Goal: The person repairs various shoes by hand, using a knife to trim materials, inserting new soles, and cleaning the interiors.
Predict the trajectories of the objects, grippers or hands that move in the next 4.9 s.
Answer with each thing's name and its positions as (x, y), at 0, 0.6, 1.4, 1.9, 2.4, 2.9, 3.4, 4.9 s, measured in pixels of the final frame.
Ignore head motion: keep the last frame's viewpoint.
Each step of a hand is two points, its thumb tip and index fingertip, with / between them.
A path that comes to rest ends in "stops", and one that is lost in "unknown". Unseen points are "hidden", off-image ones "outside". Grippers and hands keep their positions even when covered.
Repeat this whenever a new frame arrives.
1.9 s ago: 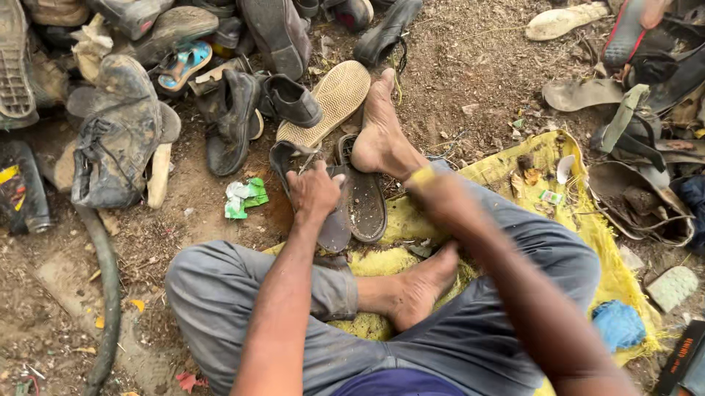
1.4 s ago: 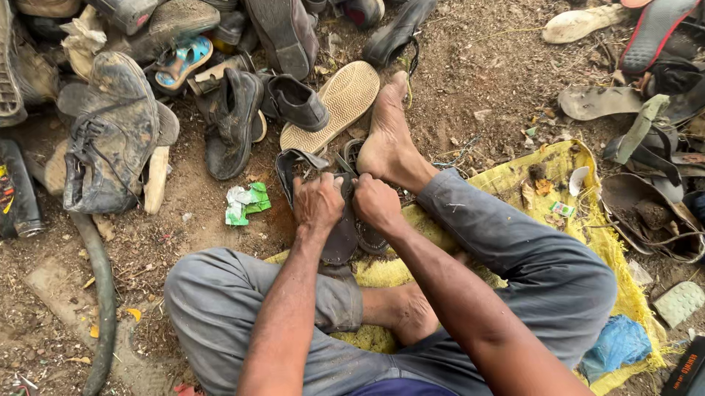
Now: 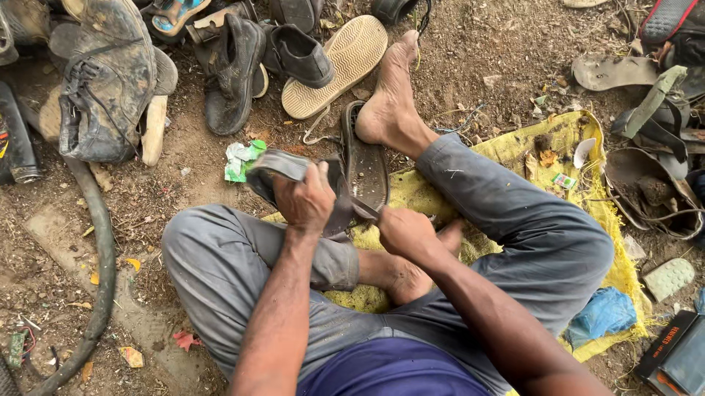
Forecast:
yellow-handled knife: (369, 211) (391, 187) (690, 121) (476, 184) (418, 180) (414, 177) (401, 195) (354, 161)
white striped sneaker: (336, 68) (336, 68) (336, 68) (336, 68) (341, 68) (319, 138) (310, 158) (304, 160)
dark brown shoe sole: (367, 165) (367, 165) (359, 163) (212, 217) hidden hidden hidden hidden
left hand: (323, 163)/(314, 175) (296, 149)/(294, 163) (356, 182)/(332, 188) (186, 249)/(186, 236) (323, 122)/(288, 75) (269, 143)/(295, 151) (298, 179)/(297, 167) (331, 172)/(322, 156)
right hand: (383, 221)/(387, 220) (376, 216)/(387, 205) (533, 166)/(535, 180) (452, 195)/(447, 188) (405, 196)/(405, 194) (403, 191)/(401, 186) (397, 212)/(397, 214) (355, 165)/(360, 163)

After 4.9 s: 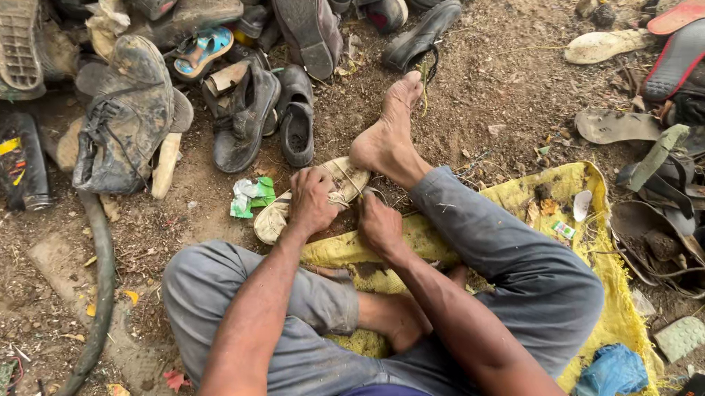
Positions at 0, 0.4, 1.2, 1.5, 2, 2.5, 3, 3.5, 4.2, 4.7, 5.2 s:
yellow-handled knife: (361, 198) (374, 216) (367, 217) (367, 215) (357, 212) (344, 237) (336, 250) (350, 247) (363, 244) (383, 262) (378, 242)
white striped sneaker: (312, 199) (312, 196) (312, 196) (314, 192) (313, 198) (316, 205) (318, 208) (324, 215) (344, 211) (340, 212) (350, 198)
left hand: (338, 208)/(330, 192) (344, 208)/(333, 192) (346, 201)/(333, 193) (346, 197)/(331, 193) (343, 202)/(331, 194) (338, 204)/(331, 188) (340, 193)/(337, 190) (346, 208)/(335, 196) (346, 185)/(338, 188) (348, 190)/(338, 169) (348, 217)/(333, 208)
right hand: (362, 202)/(367, 200) (379, 232)/(384, 230) (371, 227)/(376, 230) (369, 226)/(374, 225) (356, 215)/(359, 221) (347, 246)/(350, 244) (334, 258)/(340, 258) (351, 254)/(353, 258) (362, 251)/(369, 253) (381, 267)/(389, 272) (382, 260)/(385, 265)

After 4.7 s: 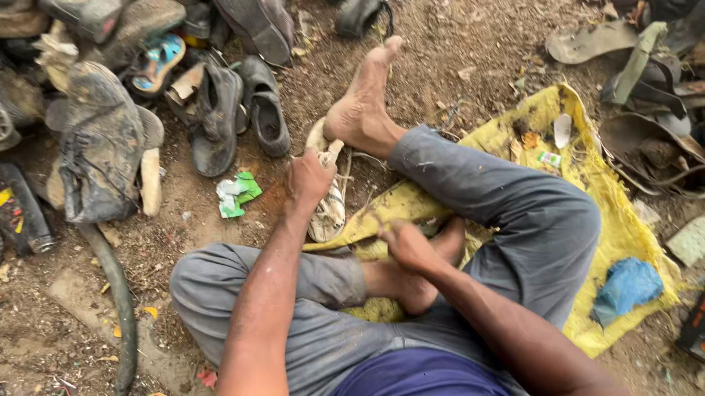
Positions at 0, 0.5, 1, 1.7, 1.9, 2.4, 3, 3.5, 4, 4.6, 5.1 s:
yellow-handled knife: (379, 223) (370, 205) (358, 205) (351, 218) (361, 238) (352, 229) (389, 192) (390, 194) (390, 194) (423, 209) (433, 234)
white striped sneaker: (325, 185) (329, 168) (329, 164) (330, 169) (332, 165) (330, 170) (335, 170) (336, 174) (337, 176) (349, 171) (359, 169)
left hand: (330, 162)/(316, 144) (337, 188)/(319, 183) (336, 187)/(317, 181) (332, 183)/(309, 179) (336, 183)/(311, 178) (334, 175)/(309, 174) (375, 211)/(325, 171) (335, 186)/(328, 180) (339, 199)/(327, 169) (375, 182)/(364, 191) (395, 182)/(383, 193)
right hand: (378, 228)/(388, 232) (377, 221)/(383, 225) (362, 213)/(368, 220) (351, 225)/(353, 228) (362, 246)/(368, 250) (343, 233)/(351, 247) (391, 210)/(402, 184) (345, 216)/(337, 212) (351, 230)/(349, 225) (442, 233)/(430, 221) (437, 246)/(428, 234)

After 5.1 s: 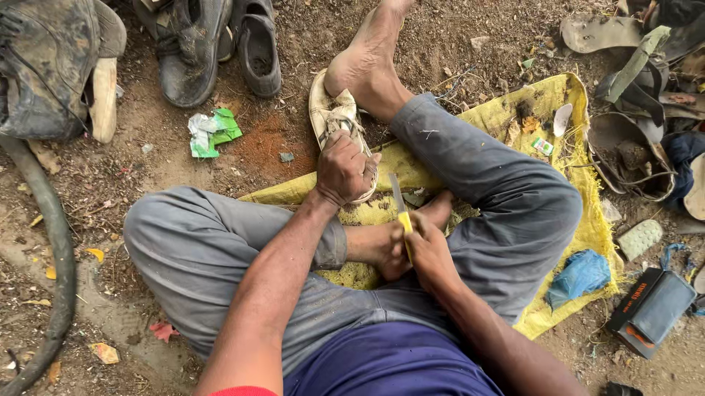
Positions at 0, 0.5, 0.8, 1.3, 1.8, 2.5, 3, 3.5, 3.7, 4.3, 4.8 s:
yellow-handled knife: (403, 216) (390, 159) (390, 159) (390, 159) (399, 166) (412, 175) (393, 204) (388, 219) (388, 215) (400, 239) (401, 226)
white striped sneaker: (342, 136) (339, 135) (340, 132) (351, 128) (377, 151) (361, 146) (354, 145) (358, 141) (359, 145) (357, 146) (266, 161)
left hand: (379, 156)/(363, 166) (348, 127)/(346, 145) (350, 123)/(344, 144) (370, 126)/(365, 148) (401, 199)/(386, 186) (365, 187)/(366, 188) (372, 186)/(364, 188) (389, 188)/(375, 178) (392, 186)/(379, 181) (360, 195)/(370, 181) (325, 162)/(324, 165)
right hand: (406, 228)/(397, 215) (358, 182)/(351, 178) (361, 183)/(352, 179) (379, 179)/(368, 177) (428, 178)/(417, 171) (415, 181)/(414, 172) (395, 209)/(400, 213) (391, 226)/(393, 226) (390, 217)/(390, 222) (399, 243)/(397, 251) (401, 234)/(391, 234)

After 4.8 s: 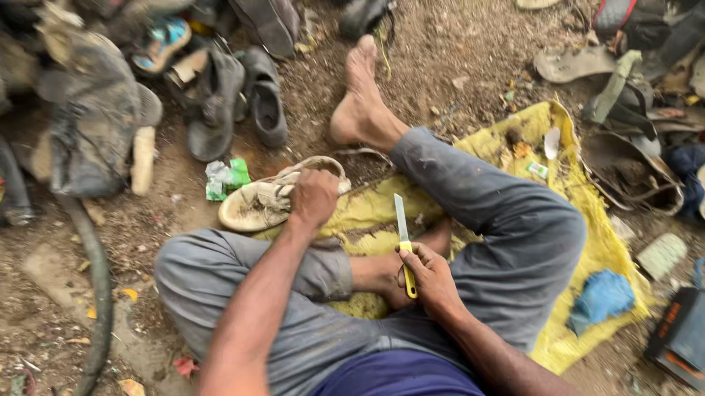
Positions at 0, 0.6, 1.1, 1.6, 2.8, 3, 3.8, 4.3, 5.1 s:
yellow-handled knife: (404, 244) (349, 188) (334, 177) (363, 211) (340, 225) (346, 213) (336, 192) (329, 206) (319, 217)
white striped sneaker: (281, 196) (263, 188) (258, 189) (264, 185) (278, 186) (287, 185) (311, 173) (302, 162) (279, 150)
left hand: (333, 193)/(333, 195) (322, 164)/(314, 168) (313, 165)/(308, 170) (302, 158)/(301, 157) (310, 202)/(296, 155) (303, 207)/(304, 175) (320, 179)/(307, 175) (312, 160)/(300, 163) (288, 148)/(277, 133)
right hand: (403, 251)/(396, 252) (353, 191)/(358, 201) (336, 177)/(343, 187) (355, 219)/(352, 222) (342, 230)/(343, 231) (350, 218)/(355, 223) (336, 191)/(340, 198) (329, 206)/(336, 215) (322, 223)/(320, 230)

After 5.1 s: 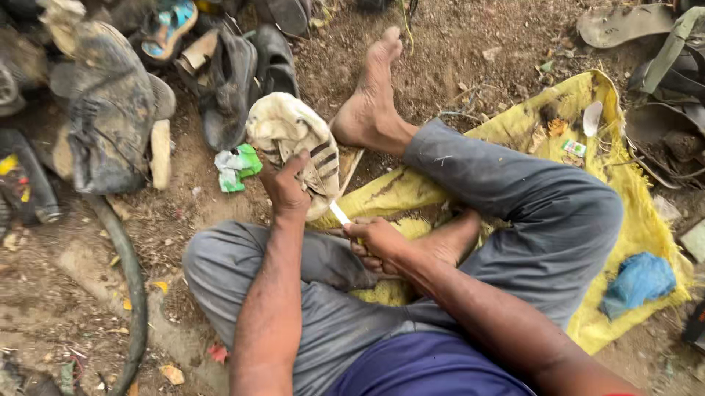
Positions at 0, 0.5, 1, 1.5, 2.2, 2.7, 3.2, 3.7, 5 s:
yellow-handled knife: (344, 219) (357, 237) (385, 229) (398, 203) (382, 189) (372, 207) (358, 214) (336, 185) (334, 186)
white striped sneaker: (300, 154) (328, 164) (314, 194) (317, 158) (321, 159) (312, 162) (312, 173) (302, 172) (294, 195)
left hand: (310, 152)/(297, 136) (347, 204)/(360, 188) (328, 226)/(332, 226) (355, 167)/(356, 169) (345, 171)/(350, 175) (349, 190)/(342, 180) (326, 184)/(323, 174) (292, 189)/(301, 179) (331, 204)/(319, 206)
right hand: (347, 227)/(345, 234) (367, 247)/(369, 240) (388, 235)/(387, 239) (402, 210)/(397, 221) (382, 195)/(388, 196) (378, 217)/(382, 217) (356, 222)/(360, 220) (325, 203)/(331, 205) (345, 191)/(329, 179)

